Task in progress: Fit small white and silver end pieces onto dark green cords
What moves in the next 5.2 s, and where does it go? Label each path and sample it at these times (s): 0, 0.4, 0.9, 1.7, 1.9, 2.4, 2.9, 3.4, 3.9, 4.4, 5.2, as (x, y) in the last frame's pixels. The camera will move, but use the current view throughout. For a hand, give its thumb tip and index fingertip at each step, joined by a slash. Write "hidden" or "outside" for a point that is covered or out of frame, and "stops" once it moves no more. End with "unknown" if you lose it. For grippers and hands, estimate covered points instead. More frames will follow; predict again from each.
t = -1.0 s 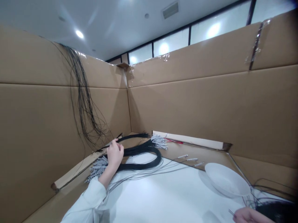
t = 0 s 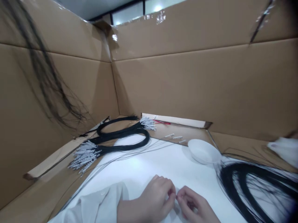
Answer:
dark green cord with white and silver beaded end: hidden (214, 185) (213, 191) (196, 185) (191, 179) (178, 185) stops
small white and silver end piece: hidden hidden hidden hidden hidden (170, 181) (172, 181) (175, 183) stops
left hand: (171, 194)/(174, 195) (171, 177)/(170, 178) (194, 177)/(200, 181) (178, 186)/(179, 193) (173, 183)/(175, 191) (168, 179)/(170, 182) (171, 180)/(173, 183) (174, 181)/(176, 186) (175, 182)/(177, 187) (176, 183)/(178, 188) (178, 185)/(179, 189)

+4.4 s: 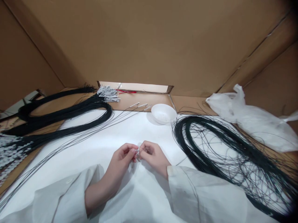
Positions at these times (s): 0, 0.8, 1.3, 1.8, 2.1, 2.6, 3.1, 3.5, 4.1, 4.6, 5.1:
dark green cord with white and silver beaded end: (139, 151) (139, 151) (139, 151) (139, 151) (138, 151) (139, 151) (160, 136) (158, 136) (148, 146) stops
left hand: (137, 150)/(139, 153) (139, 151)/(141, 153) (138, 150)/(140, 153) (137, 149)/(139, 149) (136, 150)/(137, 146) (136, 148)/(138, 147) (155, 138)/(157, 137) (155, 138)/(156, 141) (143, 144)/(143, 145) (146, 146)/(148, 147) (147, 145)/(146, 145)
right hand: (140, 153)/(140, 155) (141, 153)/(141, 155) (140, 153)/(140, 155) (139, 151)/(141, 156) (139, 152)/(139, 155) (144, 153)/(141, 149) (164, 134)/(165, 134) (161, 136)/(162, 137) (148, 148)/(149, 149) stops

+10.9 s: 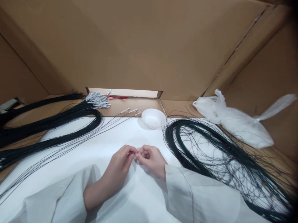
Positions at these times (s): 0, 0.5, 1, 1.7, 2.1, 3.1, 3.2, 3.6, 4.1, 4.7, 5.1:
dark green cord with white and silver beaded end: (137, 154) (136, 154) (130, 151) (129, 147) (122, 141) (128, 149) (129, 150) (128, 149) (130, 147) stops
left hand: (134, 154)/(138, 154) (133, 156)/(137, 154) (129, 152)/(133, 152) (130, 147)/(131, 147) (114, 135)/(120, 134) (124, 147)/(125, 148) (123, 147)/(125, 147) (123, 147)/(122, 149) (119, 151)/(125, 145) (115, 150)/(122, 147) (114, 149)/(122, 147)
right hand: (137, 155)/(138, 158) (135, 156)/(136, 159) (128, 152)/(131, 157) (126, 149)/(129, 153) (124, 142)/(124, 144) (127, 147)/(120, 151) (130, 146)/(121, 150) (126, 153)/(118, 150) (133, 150)/(128, 140) (130, 153)/(124, 143) (129, 151)/(127, 152)

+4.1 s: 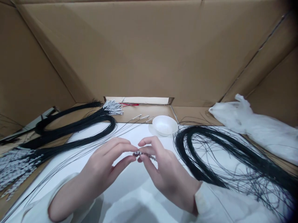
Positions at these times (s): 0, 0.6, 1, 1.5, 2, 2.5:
dark green cord with white and silver beaded end: (141, 154) (140, 155) (141, 156) (136, 153) (129, 143) (131, 147)
left hand: (131, 157)/(137, 152) (127, 156)/(134, 154) (127, 155)/(133, 153) (131, 155)/(134, 156) (112, 139)/(115, 138) (119, 142)/(120, 141)
right hand: (144, 157)/(139, 147) (141, 160)/(135, 150) (140, 157)/(138, 159) (138, 157)/(136, 160) (140, 155)/(139, 164) (141, 152)/(139, 160)

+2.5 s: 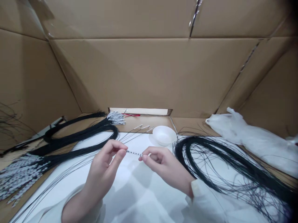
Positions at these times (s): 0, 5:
dark green cord with white and silver beaded end: (135, 153) (139, 135)
right hand: (143, 157)/(141, 165) (141, 139)/(137, 133)

